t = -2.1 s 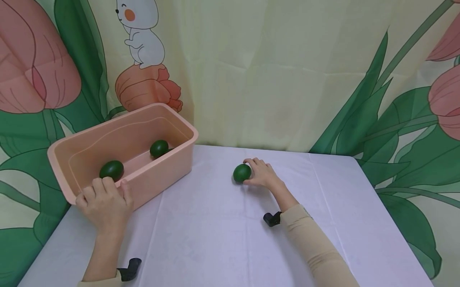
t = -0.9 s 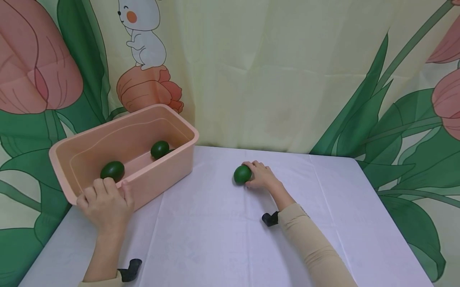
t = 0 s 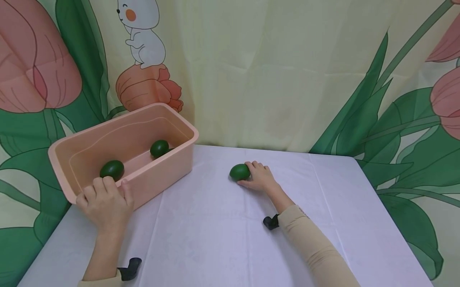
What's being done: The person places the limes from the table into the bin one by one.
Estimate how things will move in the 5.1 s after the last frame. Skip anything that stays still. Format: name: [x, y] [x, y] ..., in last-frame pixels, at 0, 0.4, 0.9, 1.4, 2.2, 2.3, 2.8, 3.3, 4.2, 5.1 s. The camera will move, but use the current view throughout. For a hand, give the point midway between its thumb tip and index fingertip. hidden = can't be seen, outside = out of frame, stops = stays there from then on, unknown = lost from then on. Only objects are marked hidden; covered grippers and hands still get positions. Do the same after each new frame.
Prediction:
green lime: [239, 172] [238, 172] [238, 172] [238, 170] [236, 164] [236, 162] [234, 157] [232, 155] [221, 147] [206, 140]
right hand: [244, 174] [243, 174] [243, 173] [243, 172] [241, 166] [241, 165] [240, 160] [237, 158] [227, 150] [211, 142]

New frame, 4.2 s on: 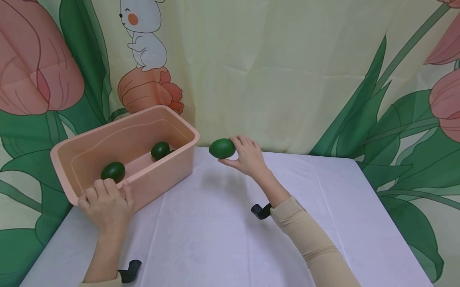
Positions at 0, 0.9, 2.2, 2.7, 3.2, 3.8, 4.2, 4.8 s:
green lime: [222, 148] [207, 141] [172, 138] [161, 138] [155, 144] [146, 146] [140, 148] [136, 149]
right hand: [227, 151] [212, 144] [177, 141] [167, 140] [160, 146] [151, 148] [146, 150] [142, 151]

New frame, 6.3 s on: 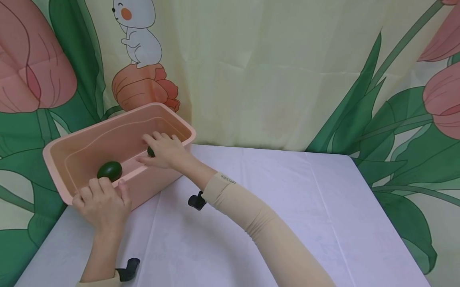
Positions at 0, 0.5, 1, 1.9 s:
right hand: [141, 150] [149, 148] [168, 151] [229, 153]

